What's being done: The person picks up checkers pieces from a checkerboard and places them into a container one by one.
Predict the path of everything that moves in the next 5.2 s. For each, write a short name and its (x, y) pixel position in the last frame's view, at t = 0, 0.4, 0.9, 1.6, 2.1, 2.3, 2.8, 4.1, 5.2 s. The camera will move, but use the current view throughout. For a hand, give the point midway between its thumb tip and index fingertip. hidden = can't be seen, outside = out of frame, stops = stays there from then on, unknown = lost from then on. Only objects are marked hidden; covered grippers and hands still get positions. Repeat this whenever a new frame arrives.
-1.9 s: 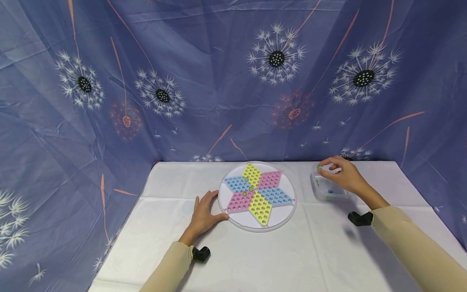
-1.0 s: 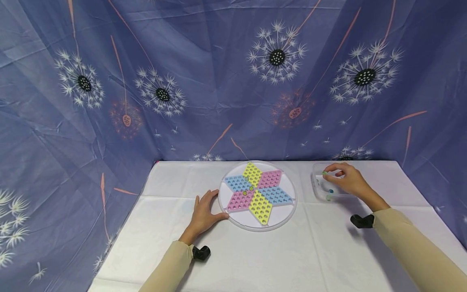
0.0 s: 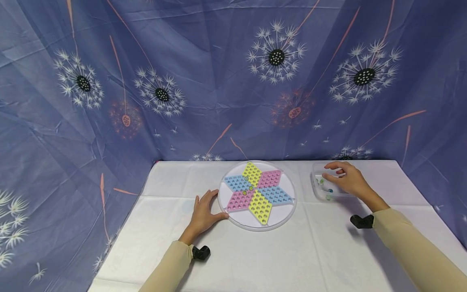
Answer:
right hand: (329, 171) (328, 171) (328, 170) (318, 166) (303, 165) (297, 165) (283, 167) (257, 177) (253, 188)

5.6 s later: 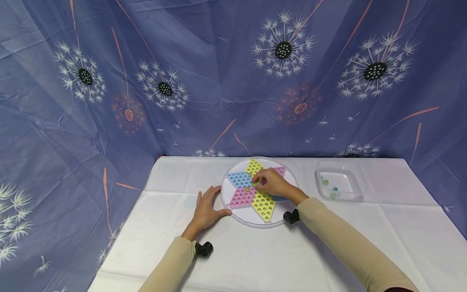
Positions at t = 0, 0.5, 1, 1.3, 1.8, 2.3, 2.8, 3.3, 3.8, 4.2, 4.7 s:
yellow glass marble: (254, 184) (254, 183) (254, 182) (253, 178) (253, 177) (262, 173) (282, 169) (309, 163) (325, 161) (329, 161) (329, 165)
right hand: (258, 186) (257, 186) (257, 184) (256, 179) (256, 178) (265, 175) (286, 169) (312, 163) (329, 161) (333, 161) (332, 165)

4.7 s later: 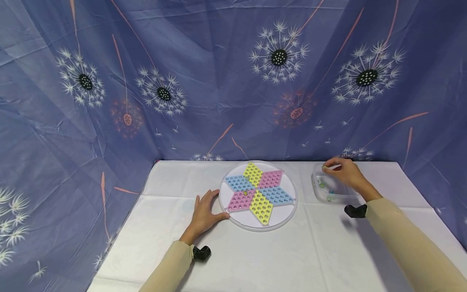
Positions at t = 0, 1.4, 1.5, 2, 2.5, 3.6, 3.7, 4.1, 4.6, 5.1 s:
yellow glass marble: (324, 168) (325, 179) stops
right hand: (328, 168) (325, 171) (325, 171) (326, 171) (325, 168) (312, 158) (310, 158) (298, 158) (279, 160) (263, 164)

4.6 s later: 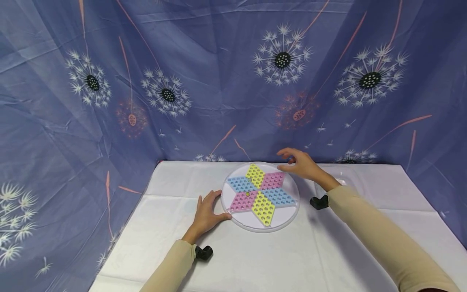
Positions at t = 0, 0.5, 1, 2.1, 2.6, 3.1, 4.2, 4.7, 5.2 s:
pale blue-green glass marble: (251, 184) (251, 184) (251, 184) (249, 181) (250, 181) (250, 179) (249, 176) stops
right hand: (282, 162) (265, 165) (258, 168) (252, 179) (253, 182) (254, 181) (252, 177) stops

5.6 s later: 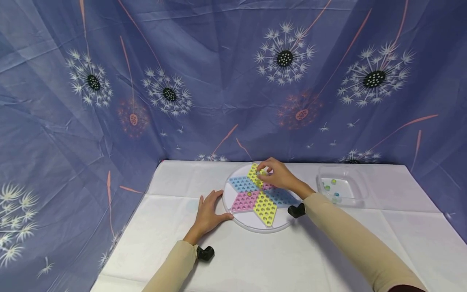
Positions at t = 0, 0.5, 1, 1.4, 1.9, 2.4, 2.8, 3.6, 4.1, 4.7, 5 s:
pale blue-green glass marble: (258, 174) (275, 172) (299, 170) (319, 168) (327, 170) (329, 171) (328, 175) (327, 188) stops
right hand: (262, 176) (279, 174) (302, 171) (322, 169) (331, 171) (331, 172) (331, 176) (330, 177) (330, 176) (328, 172) (327, 170)

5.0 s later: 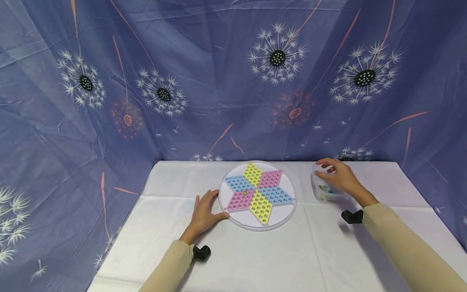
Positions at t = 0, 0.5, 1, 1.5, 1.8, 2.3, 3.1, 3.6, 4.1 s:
right hand: (320, 168) (316, 167) (302, 168) (283, 173) (274, 176) (264, 180) (249, 188) (248, 192) (248, 194)

